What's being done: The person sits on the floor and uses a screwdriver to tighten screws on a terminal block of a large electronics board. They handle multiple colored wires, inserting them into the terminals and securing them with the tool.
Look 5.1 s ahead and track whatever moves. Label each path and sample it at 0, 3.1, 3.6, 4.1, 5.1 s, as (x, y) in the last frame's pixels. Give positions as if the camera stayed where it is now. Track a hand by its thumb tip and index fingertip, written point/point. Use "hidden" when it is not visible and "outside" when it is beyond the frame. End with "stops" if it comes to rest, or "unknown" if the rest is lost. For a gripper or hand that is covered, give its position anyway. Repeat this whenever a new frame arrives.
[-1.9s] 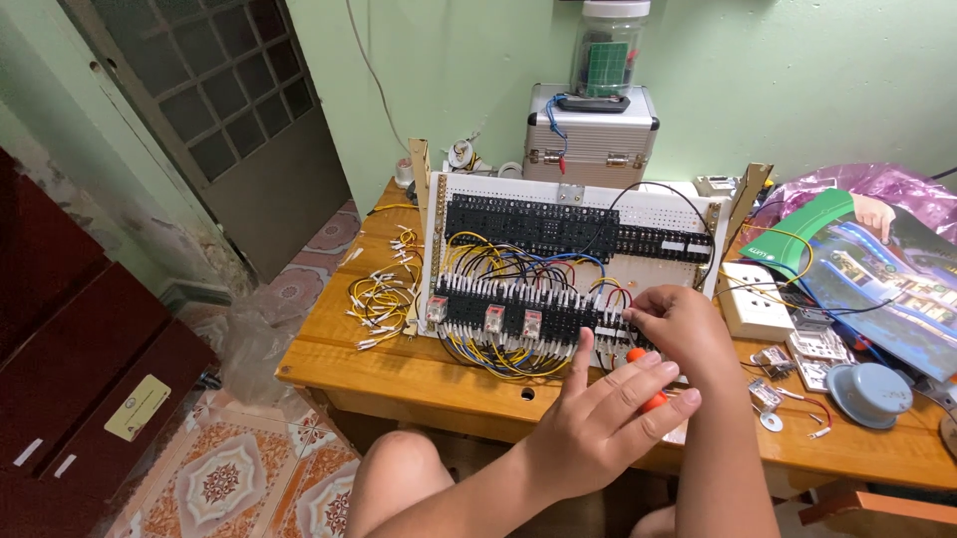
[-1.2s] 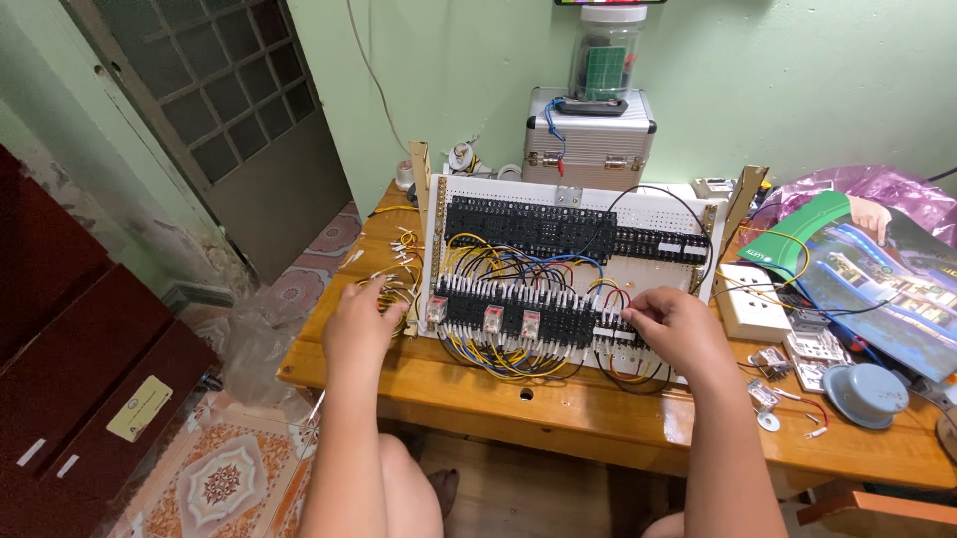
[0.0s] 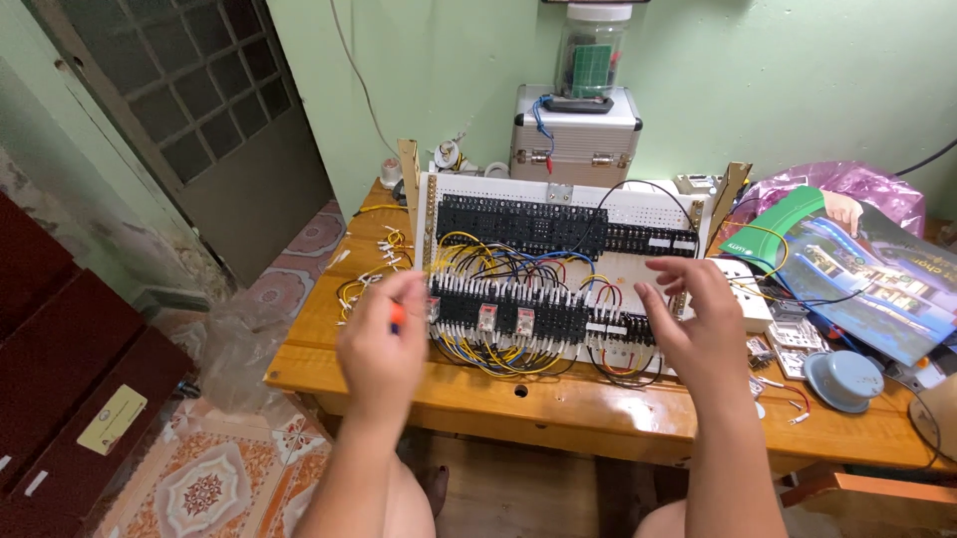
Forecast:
blue and orange screwdriver: (396, 317) hidden hidden (336, 244) (573, 338)
left hand: (418, 286)/(422, 277) (343, 284)/(328, 290) (338, 270)/(332, 272) (343, 236)/(339, 238) (617, 322)/(610, 317)

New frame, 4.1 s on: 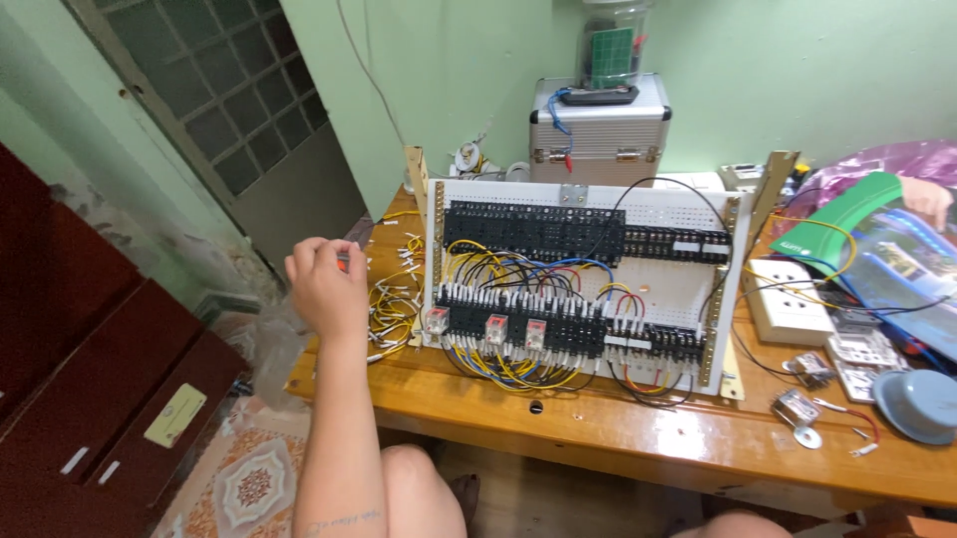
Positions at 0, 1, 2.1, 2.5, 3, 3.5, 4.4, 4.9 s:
blue and orange screwdriver: (344, 262) (573, 369) (575, 382) (593, 383) (617, 385) (594, 368) (595, 379) (592, 380)
short black wire with white ends: hidden (672, 361) (680, 298) (680, 297) (635, 273) (701, 289) (737, 285) (693, 289)
left hand: (351, 253)/(346, 256) (623, 352)/(615, 346) (593, 383)/(594, 375) (602, 389)/(606, 382) (620, 407)/(653, 382) (606, 406)/(611, 362) (618, 394)/(605, 369) (598, 398)/(596, 349)

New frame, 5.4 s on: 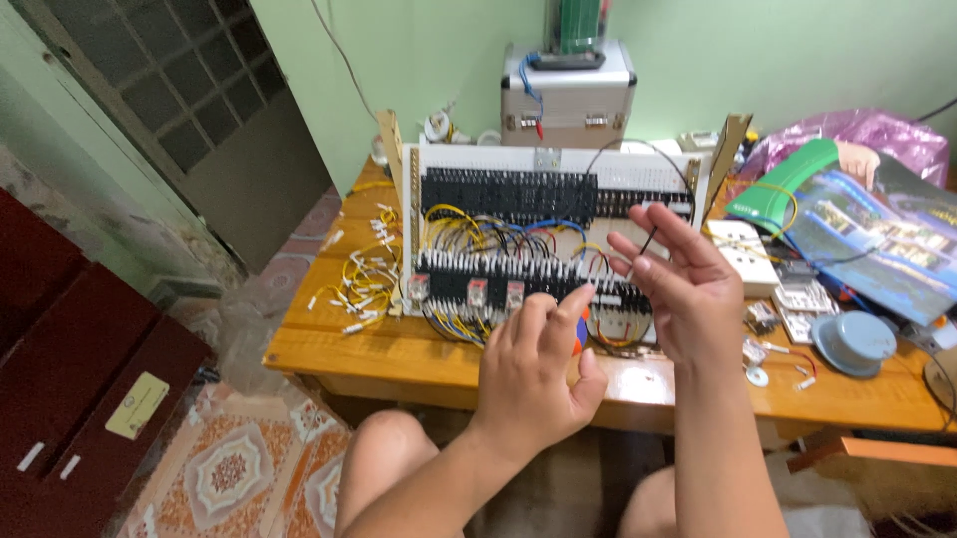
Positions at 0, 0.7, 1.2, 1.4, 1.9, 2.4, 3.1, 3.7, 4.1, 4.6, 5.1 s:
blue and orange screwdriver: (579, 332) (579, 345) (566, 348) (561, 350) (543, 386) (531, 342) (545, 339) (448, 303) (440, 306) stops
short black wire with white ends: (653, 229) (646, 236) (683, 244) (640, 275) (629, 284) (631, 266) (635, 267) (630, 248) (625, 252) stops
left hand: (586, 359)/(586, 291) (603, 340)/(587, 307) (579, 340)/(580, 310) (593, 335)/(578, 313) (569, 334)/(581, 345) (561, 317)/(566, 324) (580, 320)/(584, 323) (466, 287)/(459, 245) (460, 294)/(451, 254) (455, 309)/(425, 252) (458, 311)/(433, 258)
right hand: (638, 267)/(654, 212) (608, 266)/(701, 193) (630, 274)/(696, 223) (595, 306)/(652, 257) (645, 283)/(636, 251) (587, 314)/(584, 286) (587, 300)/(592, 307) (599, 266)/(605, 268) (593, 276)/(602, 277) (594, 273)/(600, 273) (591, 283)/(598, 282)

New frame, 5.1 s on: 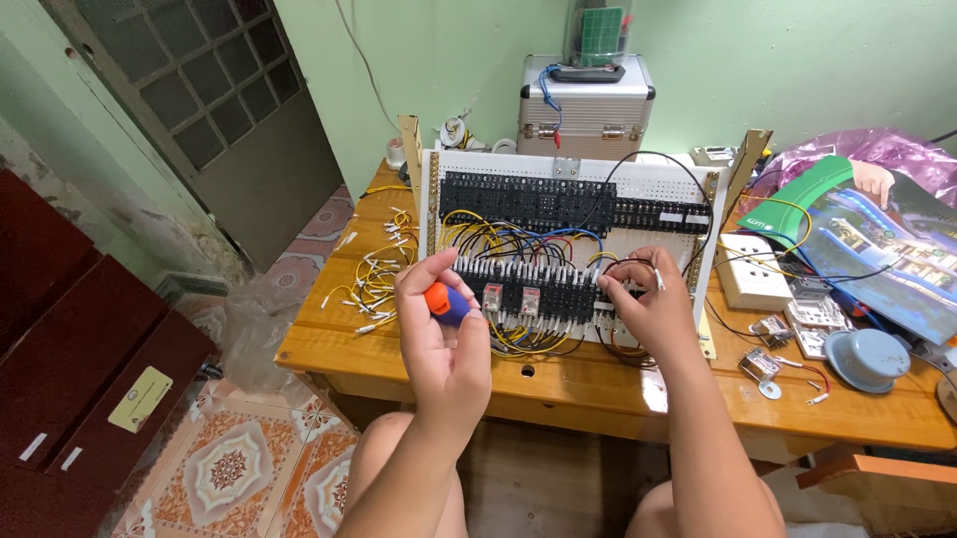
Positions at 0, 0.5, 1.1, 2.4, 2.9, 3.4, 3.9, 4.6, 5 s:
blue and orange screwdriver: (455, 308) (466, 311) (463, 311) (560, 319) (577, 334) (613, 330) (603, 327) (603, 337) (606, 335)
left hand: (478, 311)/(455, 256) (480, 324)/(463, 259) (478, 324)/(462, 260) (591, 315)/(573, 311) (605, 326)/(599, 322) (624, 365)/(661, 357) (610, 374)/(632, 357) (606, 361)/(645, 364) (609, 367)/(641, 354)

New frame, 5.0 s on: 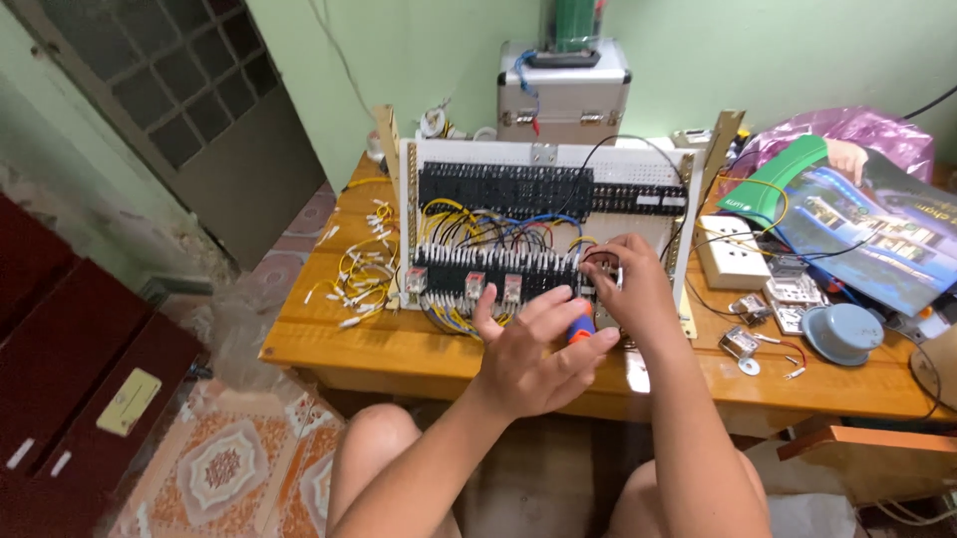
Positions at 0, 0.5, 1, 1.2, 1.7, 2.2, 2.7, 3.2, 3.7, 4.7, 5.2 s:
blue and orange screwdriver: (580, 320) (579, 324) (585, 322) (582, 326) (581, 331) (580, 316) (574, 316) (568, 316) (575, 299) (594, 301) (608, 301)
left hand: (585, 351)/(614, 337) (579, 344)/(609, 330) (593, 340)/(623, 339) (588, 339)/(617, 337) (579, 343)/(618, 334) (576, 347)/(598, 320) (576, 341)/(615, 316) (582, 342)/(600, 320) (588, 306)/(587, 283) (606, 306)/(608, 280) (618, 319)/(626, 300)
right hand: (584, 269)/(586, 262) (582, 266)/(584, 262) (580, 267)/(585, 264) (580, 266)/(583, 264) (582, 270)/(583, 267) (583, 267)/(585, 261) (584, 270)/(585, 264) (607, 279)/(604, 262) (629, 279)/(595, 252) (623, 271)/(624, 257) (619, 273)/(621, 260)

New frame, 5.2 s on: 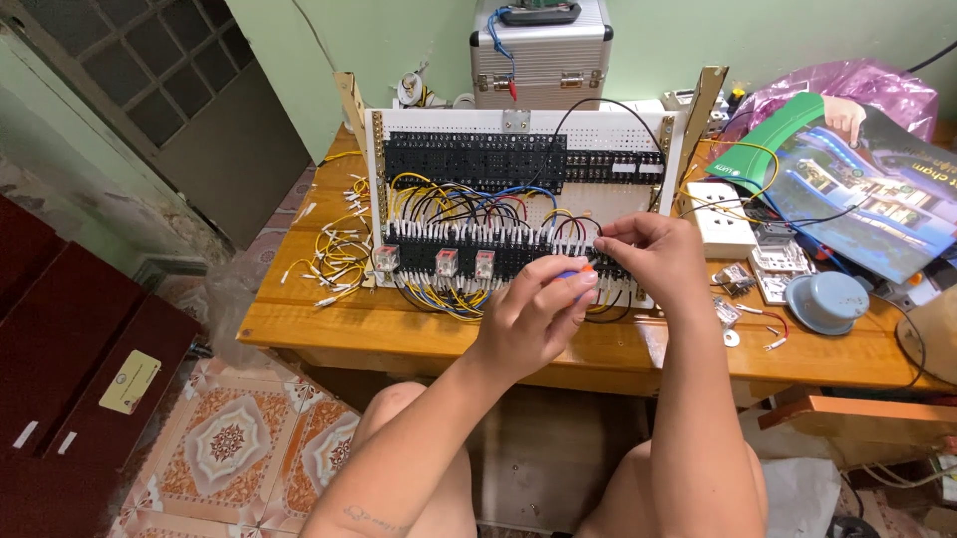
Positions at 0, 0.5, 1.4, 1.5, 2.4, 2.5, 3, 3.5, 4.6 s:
blue and orange screwdriver: (574, 276) (579, 288) (590, 313) stops
left hand: (586, 294)/(591, 276) (591, 308)/(613, 296) (602, 345)/(633, 346) (600, 345)/(636, 343) (593, 337)/(631, 322) (590, 335)/(629, 311) (589, 345)/(617, 320) (598, 340)/(631, 333) (591, 325)/(630, 304)
right hand: (599, 245)/(600, 231) (592, 250)/(594, 236) (593, 247)/(592, 234) (591, 248)/(592, 235) (591, 246)/(592, 243) stops

